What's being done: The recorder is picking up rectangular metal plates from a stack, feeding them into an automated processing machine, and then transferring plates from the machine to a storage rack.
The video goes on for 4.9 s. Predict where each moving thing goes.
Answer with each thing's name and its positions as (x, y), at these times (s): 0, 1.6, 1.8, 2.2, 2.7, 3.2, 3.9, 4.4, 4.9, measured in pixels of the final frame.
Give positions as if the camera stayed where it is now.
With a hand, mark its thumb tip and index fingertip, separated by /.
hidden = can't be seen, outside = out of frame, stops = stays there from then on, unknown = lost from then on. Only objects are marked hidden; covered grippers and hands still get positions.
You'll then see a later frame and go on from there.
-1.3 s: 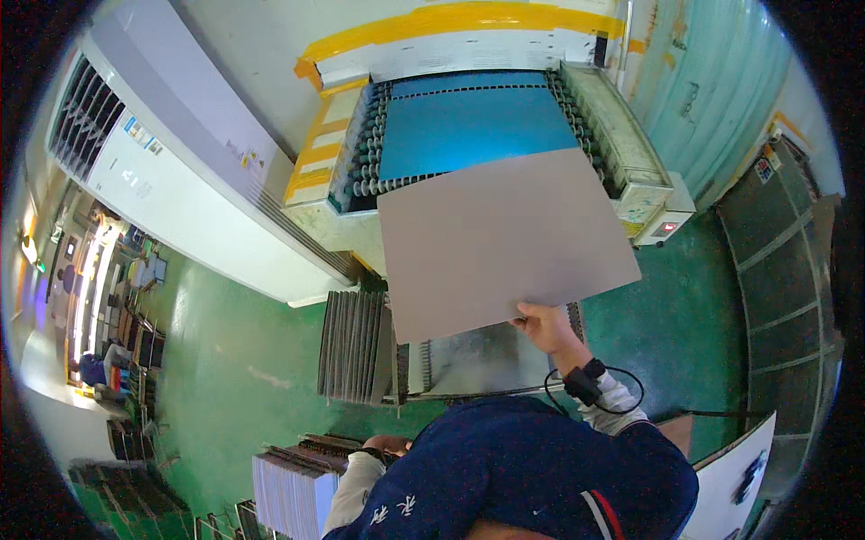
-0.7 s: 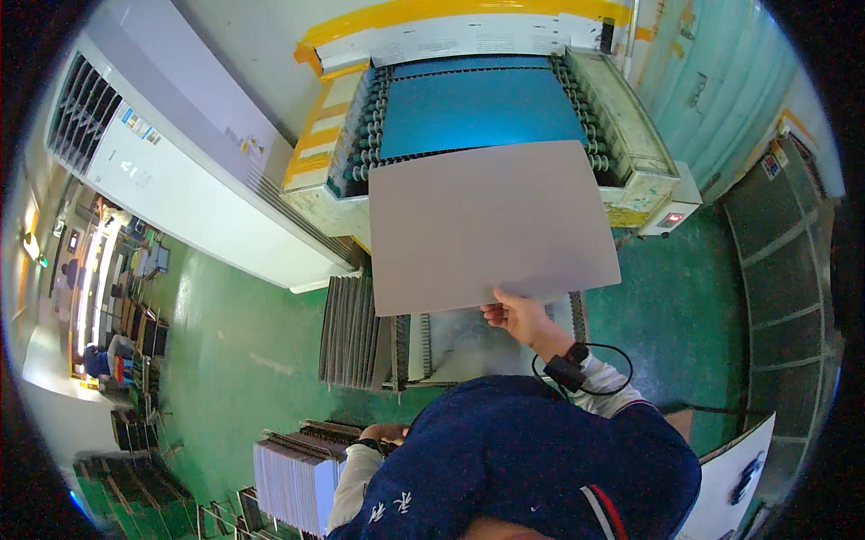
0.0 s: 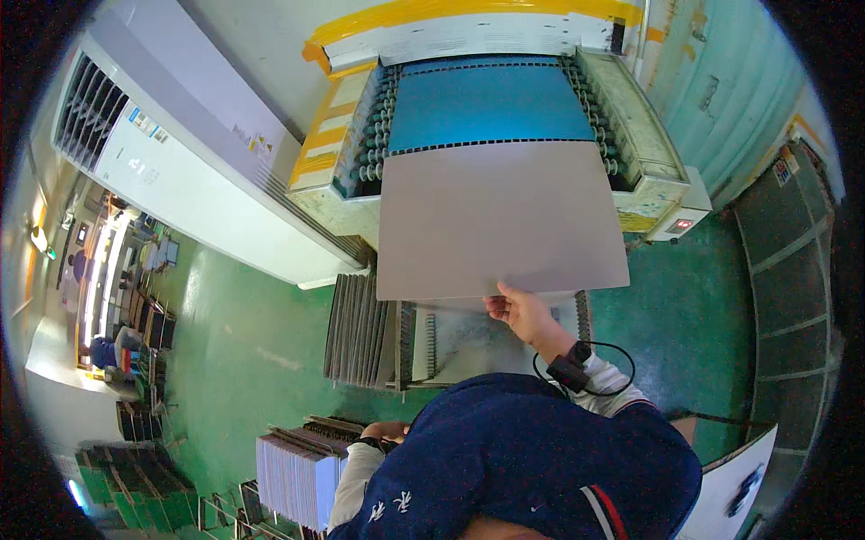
copper-colored metal plate: (500, 219) (497, 192) (499, 189) (497, 184) (493, 180) (488, 171) (486, 167) (487, 161) (487, 158)
right hand: (504, 283)/(494, 292) (501, 259)/(494, 263) (501, 255)/(494, 260) (498, 247)/(492, 253) (498, 236)/(493, 241) (499, 222)/(493, 227) (500, 215)/(495, 222) (500, 208)/(496, 215) (503, 205)/(497, 210)

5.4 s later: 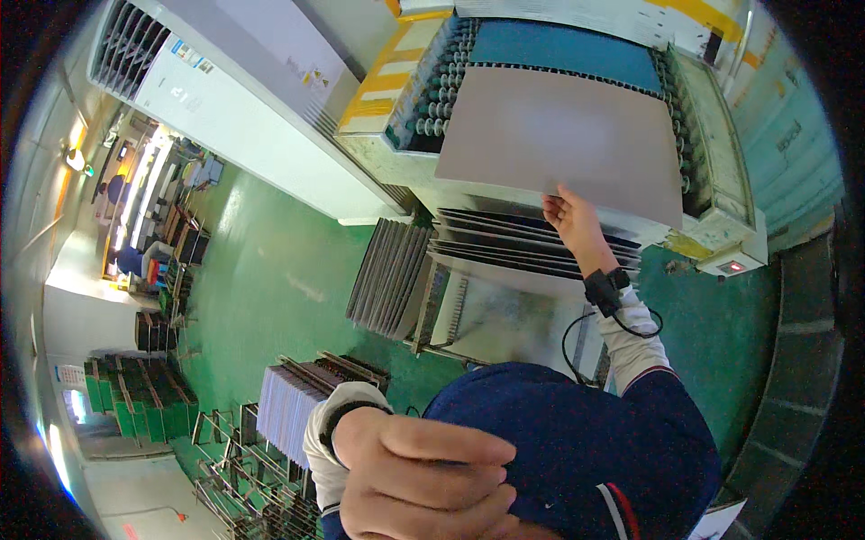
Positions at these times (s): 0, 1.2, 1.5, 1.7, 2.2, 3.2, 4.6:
left hand: (516, 517)/(498, 521) outside outside outside outside outside outside
right hand: (563, 185)/(556, 191) (572, 216)/(560, 219) (568, 228)/(558, 229) (567, 237)/(558, 238) (539, 269)/(538, 261) (534, 271)/(538, 263) (536, 272)/(538, 270)

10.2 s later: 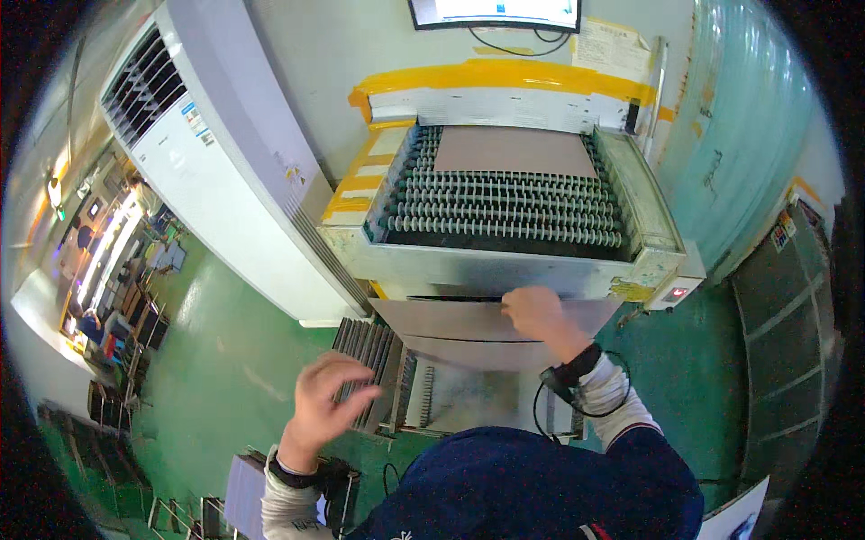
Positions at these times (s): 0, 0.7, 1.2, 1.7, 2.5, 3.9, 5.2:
copper-colored metal plate: (495, 320) (520, 211) (518, 227) (513, 216) (515, 189) stops
left hand: (376, 393)/(365, 380) (389, 464)/(392, 467) (382, 463)/(384, 467) (373, 463)/(376, 466) (369, 463)/(371, 465) (404, 408)/(379, 400) (407, 413)/(395, 415)
right hand: (508, 313)/(516, 309) (557, 271)/(553, 266) (522, 270)/(519, 269) (514, 257)/(506, 269) (498, 294)/(495, 304) (505, 345)/(510, 342) (502, 350)/(508, 349)

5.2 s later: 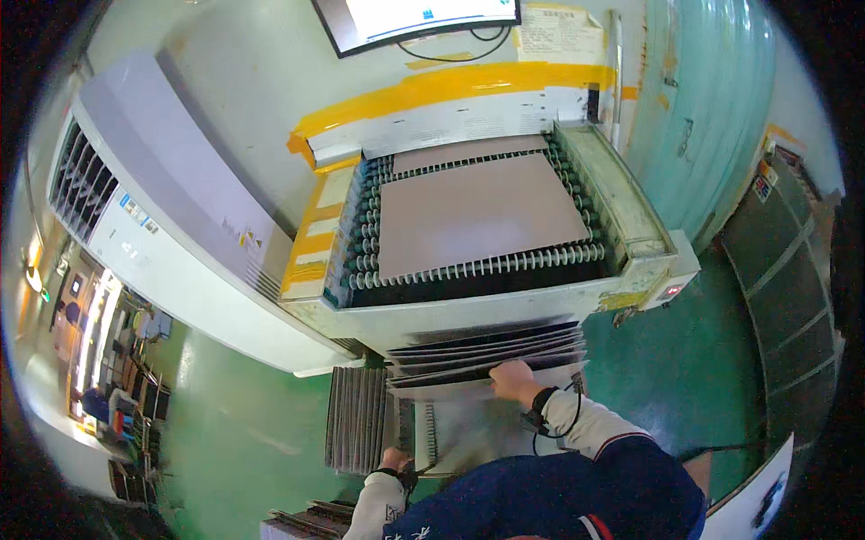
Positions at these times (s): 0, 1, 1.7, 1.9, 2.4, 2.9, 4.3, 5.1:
left hand: (415, 456)/(404, 458) (416, 470)/(392, 459) (400, 472)/(396, 472) (402, 471)/(397, 471) (407, 471)/(403, 470) stops

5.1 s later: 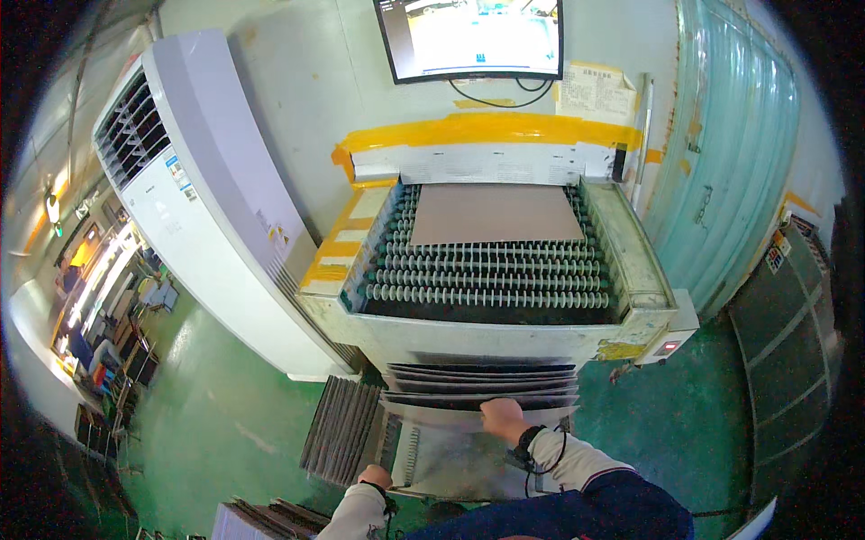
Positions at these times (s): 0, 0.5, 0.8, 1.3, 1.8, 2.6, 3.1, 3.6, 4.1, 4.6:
copper-colored metal plate: (477, 418) (479, 419) (475, 417) (478, 418) (479, 417) (481, 423) (477, 422) (478, 405) (474, 291) (510, 271)
right hand: (484, 419)/(491, 417) (487, 420)/(490, 417) (481, 418)/(487, 416) (487, 418)/(490, 415) (488, 420)/(491, 417) (487, 423)/(493, 421) (484, 423)/(490, 420) (493, 397)/(501, 390) (521, 344)/(516, 331) (513, 304)/(513, 301)

